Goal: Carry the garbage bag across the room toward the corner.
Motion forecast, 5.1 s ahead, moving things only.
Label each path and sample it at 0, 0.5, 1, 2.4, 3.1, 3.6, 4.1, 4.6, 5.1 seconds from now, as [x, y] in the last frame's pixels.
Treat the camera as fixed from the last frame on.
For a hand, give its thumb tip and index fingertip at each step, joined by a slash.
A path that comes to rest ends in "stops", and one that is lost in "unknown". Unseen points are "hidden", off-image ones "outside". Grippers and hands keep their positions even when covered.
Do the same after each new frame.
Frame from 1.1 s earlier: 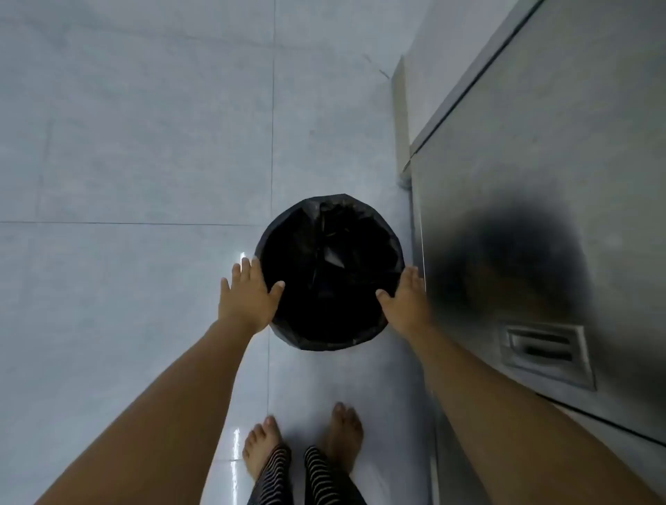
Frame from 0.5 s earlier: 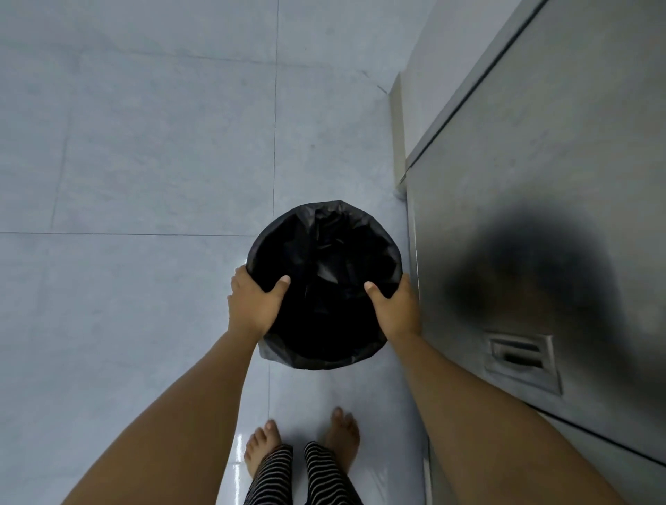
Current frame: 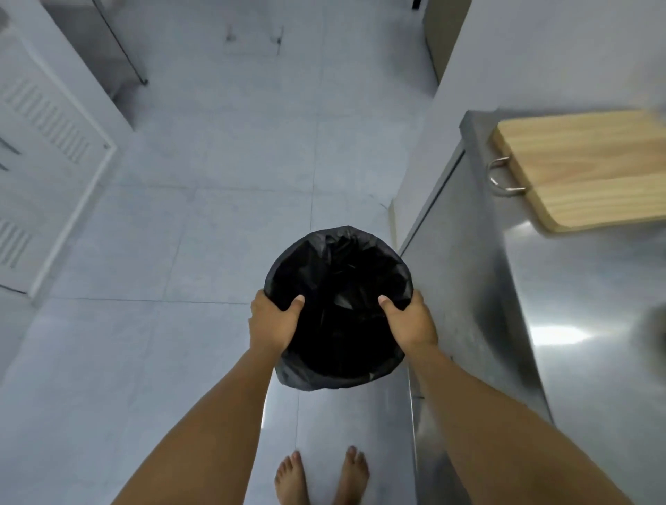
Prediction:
bin lined with black garbage bag: [338, 307] [342, 298] [320, 248] outside outside outside outside outside outside
left hand: [304, 293]/[275, 291] [283, 268]/[251, 266] [258, 203]/[237, 213] outside outside outside outside outside outside
right hand: [380, 293]/[406, 293] [400, 270]/[425, 266] [374, 215]/[397, 223] outside outside outside outside outside outside

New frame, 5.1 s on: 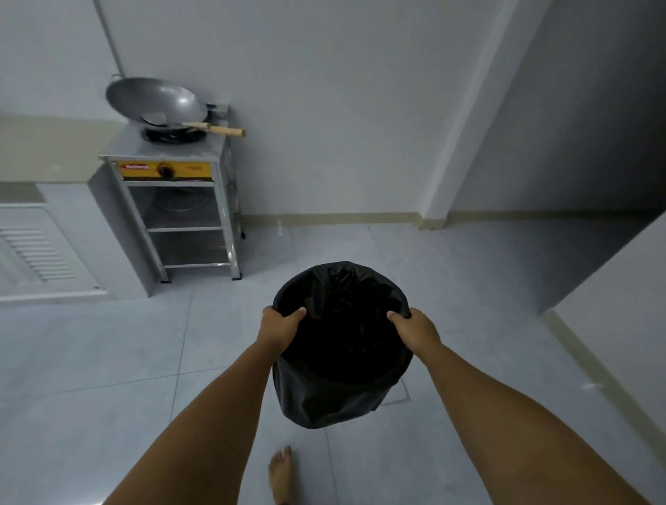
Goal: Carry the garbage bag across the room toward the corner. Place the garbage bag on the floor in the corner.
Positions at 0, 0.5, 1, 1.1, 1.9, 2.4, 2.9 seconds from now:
bin lined with black garbage bag: [341, 340] [299, 245] [290, 203] [288, 200] [280, 239] [280, 238] [280, 230]
left hand: [305, 306]/[281, 309] [271, 222]/[254, 229] [271, 191]/[258, 199] [271, 189]/[258, 198] [266, 240]/[258, 245] [267, 238]/[256, 236] [265, 229]/[257, 228]
right hand: [388, 309]/[394, 315] [332, 224]/[339, 233] [312, 194]/[320, 202] [308, 192]/[318, 199] [295, 233]/[303, 231] [297, 238]/[307, 233] [296, 231]/[307, 227]

